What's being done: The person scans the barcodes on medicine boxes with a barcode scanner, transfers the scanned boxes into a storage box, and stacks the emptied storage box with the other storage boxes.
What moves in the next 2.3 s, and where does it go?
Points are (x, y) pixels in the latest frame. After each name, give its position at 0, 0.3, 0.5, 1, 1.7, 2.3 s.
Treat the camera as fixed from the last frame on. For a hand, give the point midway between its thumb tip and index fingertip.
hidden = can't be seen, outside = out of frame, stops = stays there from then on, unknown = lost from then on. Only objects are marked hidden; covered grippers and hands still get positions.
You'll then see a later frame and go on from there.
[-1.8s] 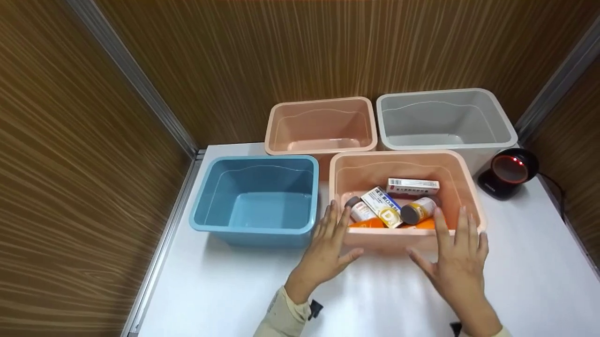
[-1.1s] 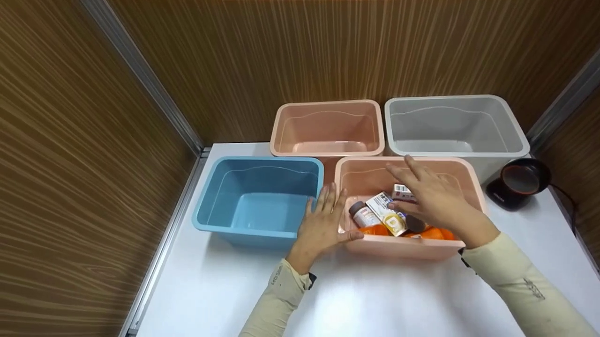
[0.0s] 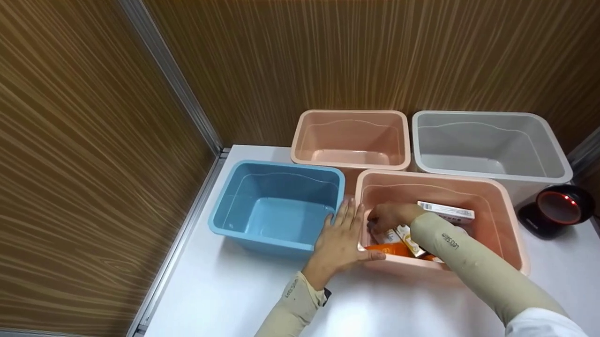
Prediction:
gray-capped medicine bottle with white and yellow label: (381, 234) (383, 234) (384, 232) (388, 230) (396, 205) (434, 187)
right hand: (376, 227) (379, 234) (381, 237) (388, 239) (395, 193) (442, 170)

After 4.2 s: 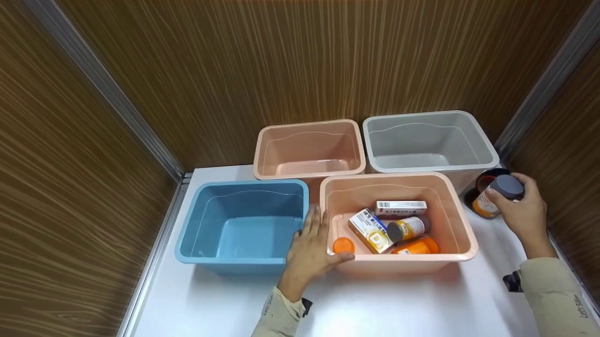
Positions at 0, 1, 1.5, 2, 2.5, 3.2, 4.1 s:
gray-capped medicine bottle with white and yellow label: (496, 197) (491, 201) (485, 206) (482, 202) (481, 201) (482, 192) (396, 150)
right hand: (506, 178) (500, 185) (490, 193) (484, 192) (487, 189) (490, 176) (399, 131)

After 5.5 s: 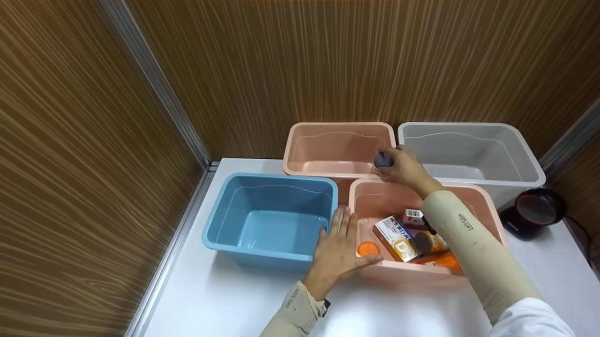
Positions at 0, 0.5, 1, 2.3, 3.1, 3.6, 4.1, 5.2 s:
gray-capped medicine bottle with white and yellow label: (382, 164) (380, 166) (379, 167) (358, 164) stops
orange medicine bottle: (367, 250) (367, 250) (367, 250) (367, 250) (366, 248) (383, 213) (423, 186) (455, 177)
right hand: (383, 159) (381, 162) (381, 164) (374, 224) (371, 249) (389, 206) (425, 168) (461, 159)

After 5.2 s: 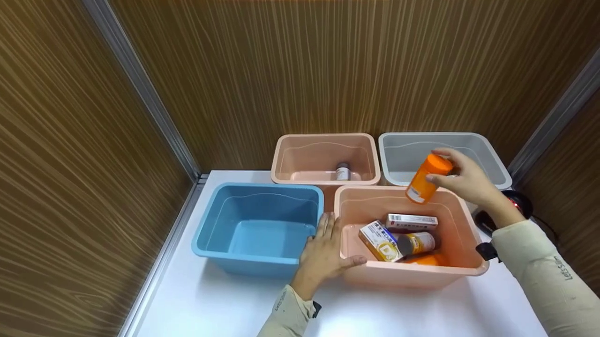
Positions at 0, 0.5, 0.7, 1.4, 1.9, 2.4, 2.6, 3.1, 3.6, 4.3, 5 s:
orange medicine bottle: (428, 179) (468, 177) (499, 180) (515, 206) (507, 215) (506, 216) (509, 215) (519, 205) (539, 203) (518, 205) (509, 215)
right hand: (434, 163) (484, 156) (512, 156) (528, 186) (520, 198) (519, 195) (521, 195) (534, 187) (562, 174) (533, 184) (520, 195)

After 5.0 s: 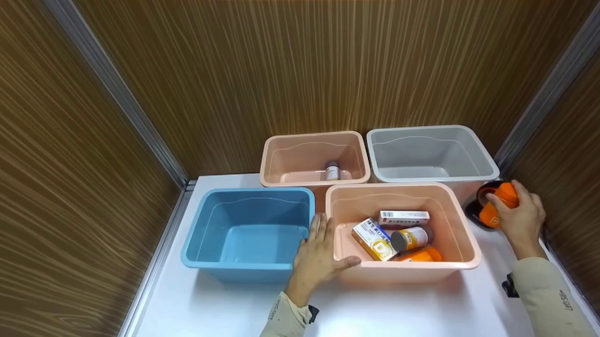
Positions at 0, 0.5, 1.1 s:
orange medicine bottle: (498, 206) (494, 192) (422, 157)
right hand: (507, 185) (503, 168) (422, 135)

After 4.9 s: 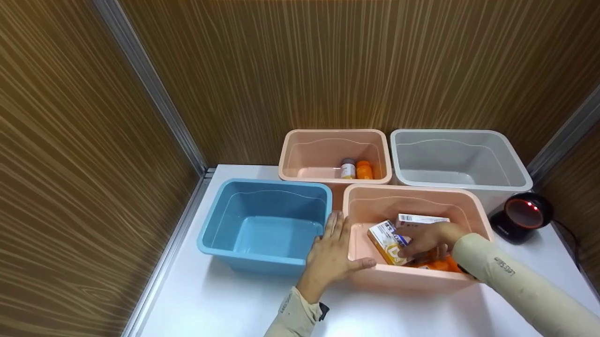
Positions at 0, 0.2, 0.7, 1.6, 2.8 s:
gray-capped medicine bottle with white and yellow label: (427, 247) (423, 250) (401, 231) (394, 199) (437, 155)
right hand: (402, 241) (399, 241) (393, 235) (396, 194) (460, 159)

